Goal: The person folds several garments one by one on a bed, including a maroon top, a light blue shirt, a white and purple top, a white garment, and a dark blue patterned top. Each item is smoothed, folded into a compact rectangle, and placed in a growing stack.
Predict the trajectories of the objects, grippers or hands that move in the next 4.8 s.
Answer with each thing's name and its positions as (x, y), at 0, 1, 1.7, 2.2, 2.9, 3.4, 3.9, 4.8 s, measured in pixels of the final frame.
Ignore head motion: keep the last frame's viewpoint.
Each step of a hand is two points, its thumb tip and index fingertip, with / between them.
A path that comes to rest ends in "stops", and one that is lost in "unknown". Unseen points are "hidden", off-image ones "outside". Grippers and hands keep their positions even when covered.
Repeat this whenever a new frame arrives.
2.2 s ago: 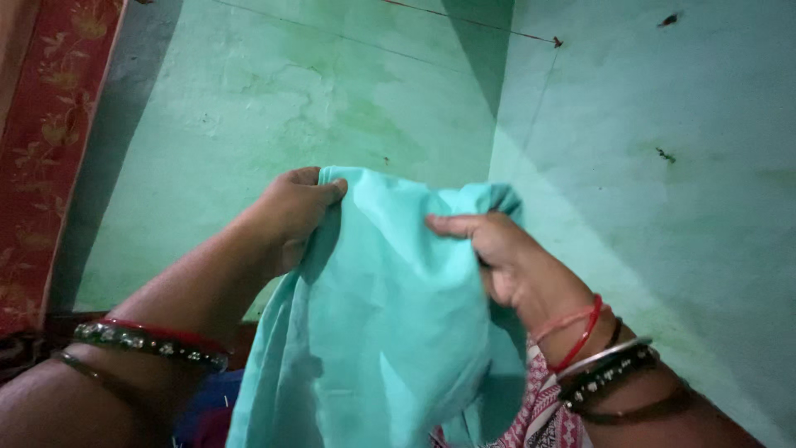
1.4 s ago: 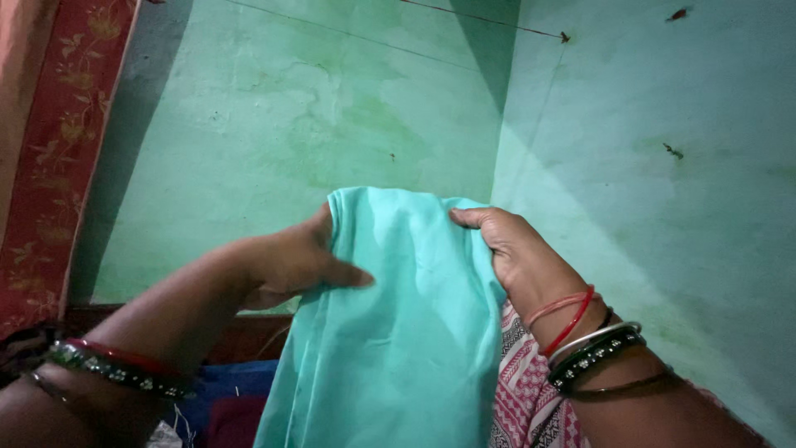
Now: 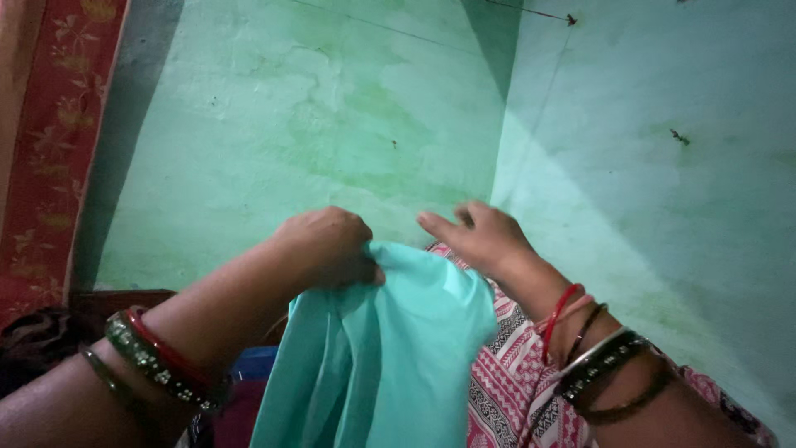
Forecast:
turquoise garment: (379, 348) (356, 359) (304, 434) outside outside outside outside outside
left hand: (381, 284)/(363, 257) (327, 379)/(314, 302) outside outside outside outside outside outside
right hand: (422, 222)/(462, 212) (356, 280)/(355, 275) (332, 426)/(310, 415) outside outside outside outside outside

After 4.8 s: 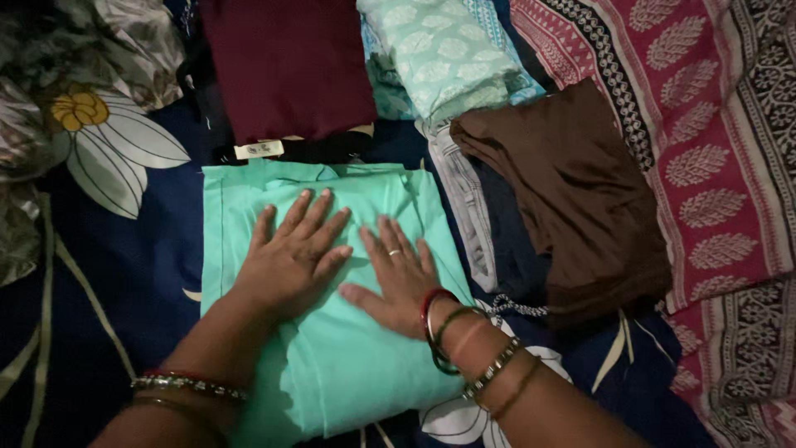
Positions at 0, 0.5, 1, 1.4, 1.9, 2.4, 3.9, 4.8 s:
turquoise garment: (333, 305) (340, 311) (340, 296) (335, 256) (346, 259) (334, 255) (327, 259) (371, 190)
left hand: (347, 251)/(344, 209) (343, 253)/(344, 211) (324, 222)/(340, 263) (202, 155)/(290, 206) (278, 231)/(282, 228) (324, 227)/(318, 187) (309, 217)/(298, 187) (264, 105)/(271, 116)
right hand: (345, 293)/(369, 228) (386, 400)/(326, 302) (390, 323)/(356, 322) (381, 224)/(371, 209) (299, 257)/(305, 206) (326, 245)/(323, 211) (325, 219)/(356, 188) (455, 237)/(416, 200)

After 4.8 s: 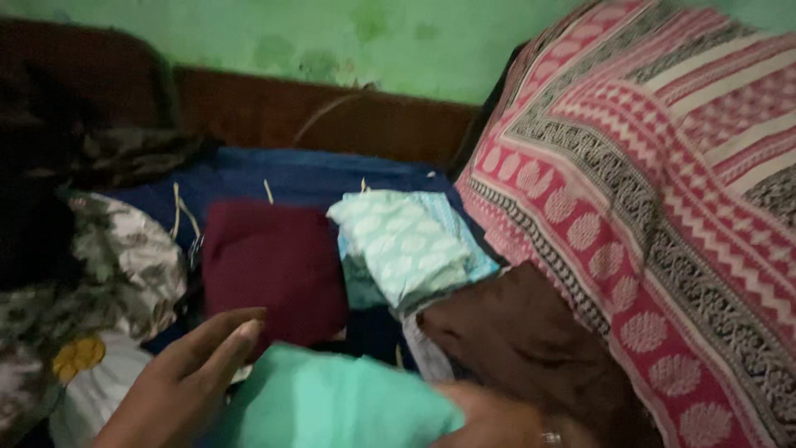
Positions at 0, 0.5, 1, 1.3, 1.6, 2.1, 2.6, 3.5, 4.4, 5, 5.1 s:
turquoise garment: (336, 404) (446, 208) (410, 235) (412, 233) (411, 226) (417, 232) (417, 232) (417, 232) (417, 232) (417, 232) hidden
white and purple lace top: hidden hidden hidden hidden hidden hidden hidden outside (197, 333) outside hidden
left hand: (245, 326)/(253, 328) (346, 315)/(347, 310) (358, 340)/(353, 325) (365, 345)/(362, 330) (347, 373)/(343, 357) outside/(350, 386) outside/(306, 386) outside outside (212, 306)/(234, 254) outside/(107, 35)
right hand: (422, 443)/(385, 397) (470, 194)/(507, 186) (401, 302)/(417, 254) (401, 298)/(418, 269) (391, 305)/(417, 261) (430, 352)/(457, 297) (430, 357)/(456, 303) (261, 424)/(283, 358) (194, 279)/(201, 250) outside outside

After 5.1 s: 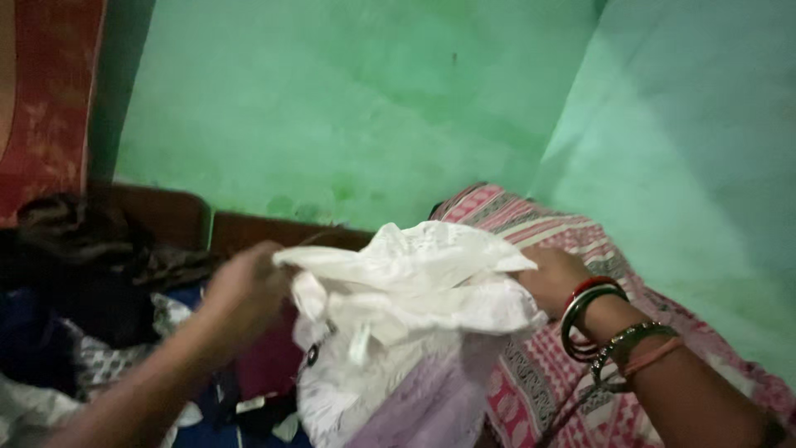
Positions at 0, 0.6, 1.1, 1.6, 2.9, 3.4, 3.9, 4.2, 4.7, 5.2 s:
white and purple lace top: (404, 336) (422, 320) (444, 323) (424, 339) (446, 301) (457, 274) (415, 317) (414, 315) (413, 295) (411, 321)
left hand: (292, 271)/(297, 263) (271, 150)/(261, 152) (340, 163)/(316, 120) (304, 121)/(259, 129) (313, 52)/(328, 49) outside (302, 66)/(280, 66) (284, 78)/(277, 74) (285, 25)/(259, 8) (330, 61)/(301, 58)
right hand: (506, 269)/(507, 265) (620, 226)/(599, 210) (577, 218)/(690, 141) (642, 224)/(646, 221) (683, 209)/(650, 197) (679, 164)/(687, 163) (647, 181)/(646, 174) (625, 164)/(615, 169) (647, 147)/(651, 157) (592, 153)/(600, 158)

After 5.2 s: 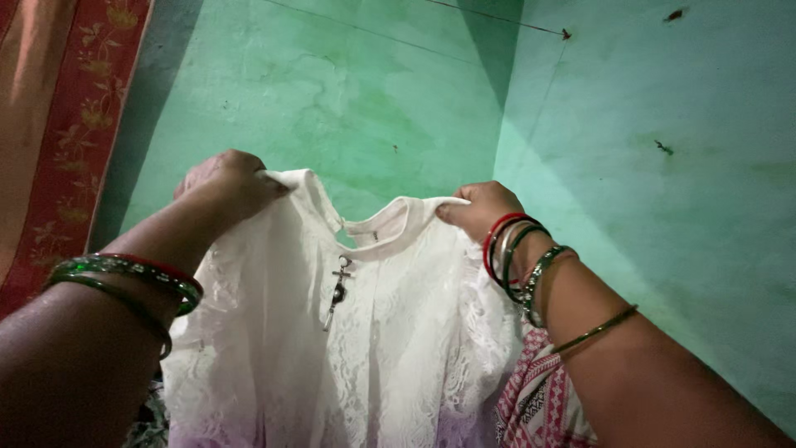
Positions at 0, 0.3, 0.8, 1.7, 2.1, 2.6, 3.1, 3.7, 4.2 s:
white and purple lace top: (342, 330) (335, 323) (338, 330) (328, 362) (309, 385) (309, 404) (347, 361) (382, 347) (324, 382)
left hand: (281, 183)/(265, 181) (297, 171)/(280, 174) (286, 214)/(297, 214) (352, 249)/(343, 239) (341, 234)/(332, 221) (361, 262)/(362, 222) (355, 256)/(353, 238) (393, 266)/(379, 224) (373, 263)/(399, 249)
right hand: (442, 214)/(454, 216) (436, 199)/(437, 189) (438, 210)/(413, 213) (355, 236)/(359, 212) (328, 234)/(343, 204) (358, 244)/(355, 210) (399, 236)/(398, 224) (401, 221)/(424, 194) (376, 298)/(380, 244)

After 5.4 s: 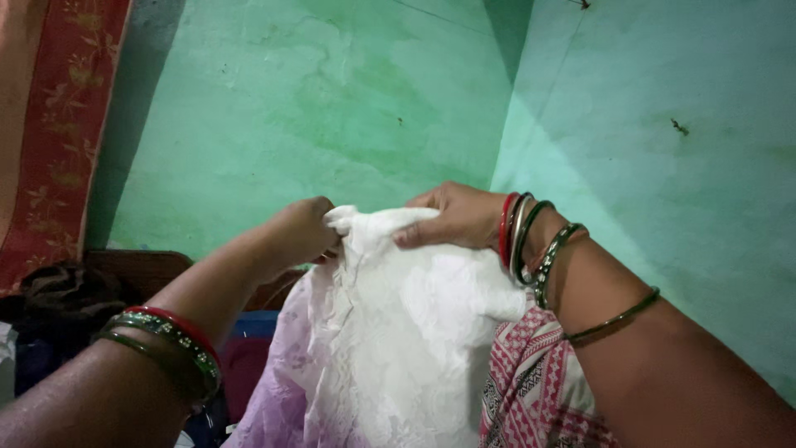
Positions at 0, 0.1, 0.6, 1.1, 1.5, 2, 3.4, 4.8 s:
white and purple lace top: (379, 342) (382, 333) (398, 329) (387, 308) (355, 322) (369, 330) (324, 362) outside
left hand: (340, 234)/(336, 222) (355, 238)/(344, 234) (386, 276)/(381, 287) (352, 184)/(380, 206) (334, 180)/(363, 227) (346, 249)/(352, 231) (291, 337)/(284, 326) outside/(282, 443)
right hand: (396, 242)/(390, 239) (396, 219)/(387, 216) (411, 194)/(426, 180) (437, 222)/(407, 247) (401, 245)/(381, 251) (415, 238)/(399, 240) (340, 334)/(342, 317) outside

